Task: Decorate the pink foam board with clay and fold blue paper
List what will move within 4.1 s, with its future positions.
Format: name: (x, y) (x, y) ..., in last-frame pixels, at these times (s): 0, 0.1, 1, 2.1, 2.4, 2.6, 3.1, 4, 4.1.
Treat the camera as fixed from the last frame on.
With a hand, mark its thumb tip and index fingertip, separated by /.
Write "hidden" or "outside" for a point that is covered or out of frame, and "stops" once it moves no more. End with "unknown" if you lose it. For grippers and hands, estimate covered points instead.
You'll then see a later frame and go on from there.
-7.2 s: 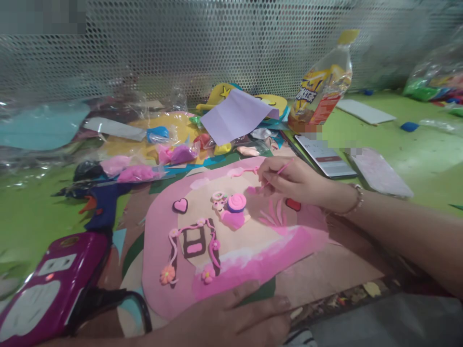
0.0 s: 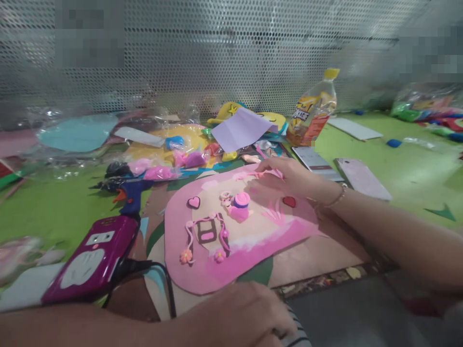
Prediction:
thin pink sculpting tool: (268, 173) (268, 172) (267, 188) (268, 182) (271, 189) (273, 187) (273, 183) (278, 184) (279, 183)
right hand: (262, 179)/(258, 174) (261, 181)/(257, 175) (259, 194)/(246, 190) (259, 185)/(249, 186) (265, 193)/(250, 196) (266, 195)/(253, 196) (264, 195)/(255, 190) (261, 196)/(256, 199) (261, 197)/(255, 198)

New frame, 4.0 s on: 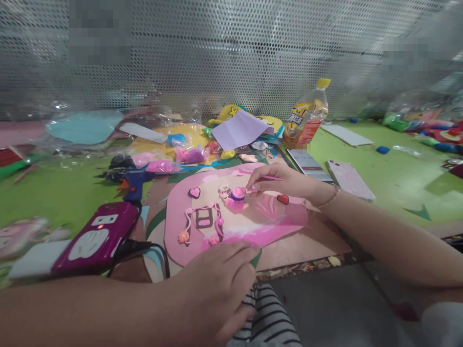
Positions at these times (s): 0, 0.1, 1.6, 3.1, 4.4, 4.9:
thin pink sculpting tool: (269, 178) (269, 178) (275, 210) hidden (291, 252) (292, 255)
left hand: (257, 312)/(255, 272) (257, 310)/(255, 273) (249, 300)/(249, 279) (260, 296)/(245, 256) (258, 284)/(245, 254) (258, 283)/(245, 251)
right hand: (253, 189)/(249, 192) (253, 189)/(248, 191) (259, 216)/(250, 228) unknown

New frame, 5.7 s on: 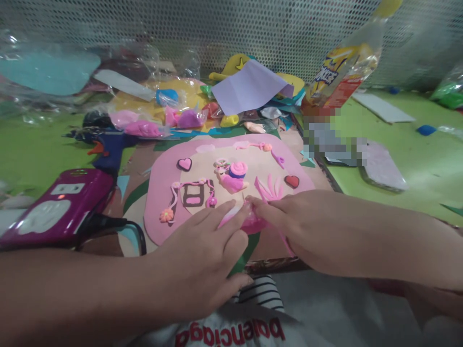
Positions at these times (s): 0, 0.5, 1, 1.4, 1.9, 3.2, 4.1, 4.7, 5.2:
thin pink sculpting tool: (287, 242) (295, 239) (295, 247) (288, 247) (293, 254) (277, 180) (263, 172) (260, 173) (261, 178)
left hand: (250, 273)/(237, 243) (255, 273)/(246, 233) (251, 266)/(243, 229) (251, 275)/(241, 243) (251, 277)/(242, 241) (245, 284)/(233, 254) (245, 281)/(239, 251) (245, 278)/(236, 251) (245, 281)/(241, 255)
right hand: (290, 232)/(252, 210) (295, 231)/(261, 213) (292, 241)/(256, 221) (290, 238)/(254, 217) (289, 240)/(254, 221) (267, 189)/(258, 184) (254, 178)/(252, 153) (253, 178)/(251, 156) (252, 182)/(252, 159)

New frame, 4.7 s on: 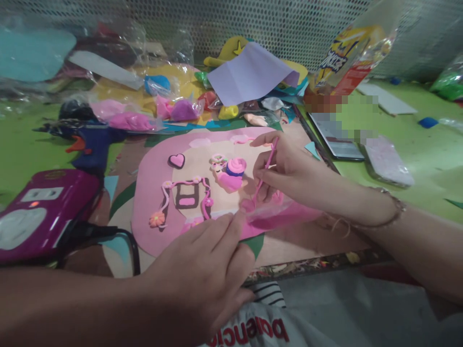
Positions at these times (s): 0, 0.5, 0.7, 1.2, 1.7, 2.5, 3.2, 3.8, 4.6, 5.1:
thin pink sculpting tool: (265, 171) (267, 176) (265, 175) (272, 159) (300, 191) (295, 213) (291, 173) (287, 185) (282, 192) (282, 194)
left hand: (251, 284)/(240, 256) (252, 287)/(247, 260) (252, 285)/(246, 262) (252, 280)/(243, 260) (250, 287)/(245, 249) (248, 287)/(243, 254) (249, 287)/(242, 256) (250, 285)/(242, 250) (248, 285)/(242, 248) (250, 287)/(245, 246)
right hand: (258, 177)/(255, 152) (257, 180)/(257, 156) (258, 181)/(257, 157) (258, 170)/(258, 154) (283, 198)/(273, 212) (281, 208)/(275, 225) (273, 185)/(271, 197) (270, 195)/(258, 197) (268, 198)/(258, 204) (270, 200)/(258, 209)

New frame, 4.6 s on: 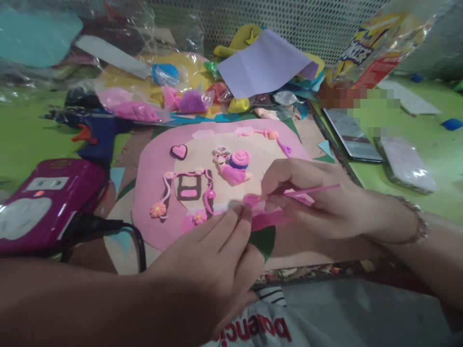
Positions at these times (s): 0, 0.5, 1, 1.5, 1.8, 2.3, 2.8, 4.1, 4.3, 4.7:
thin pink sculpting tool: (300, 193) (299, 195) (301, 196) (309, 196) (309, 195) (311, 190) (302, 197) (310, 207) (313, 220) (309, 227)
right hand: (282, 198)/(273, 205) (285, 201)/(273, 210) (285, 202)/(275, 211) (287, 204)/(279, 210) (288, 203)/(279, 209) (287, 196)/(278, 203) (281, 204)/(274, 212) (282, 207)/(274, 212) (282, 215)/(270, 222) (279, 219)/(265, 225)

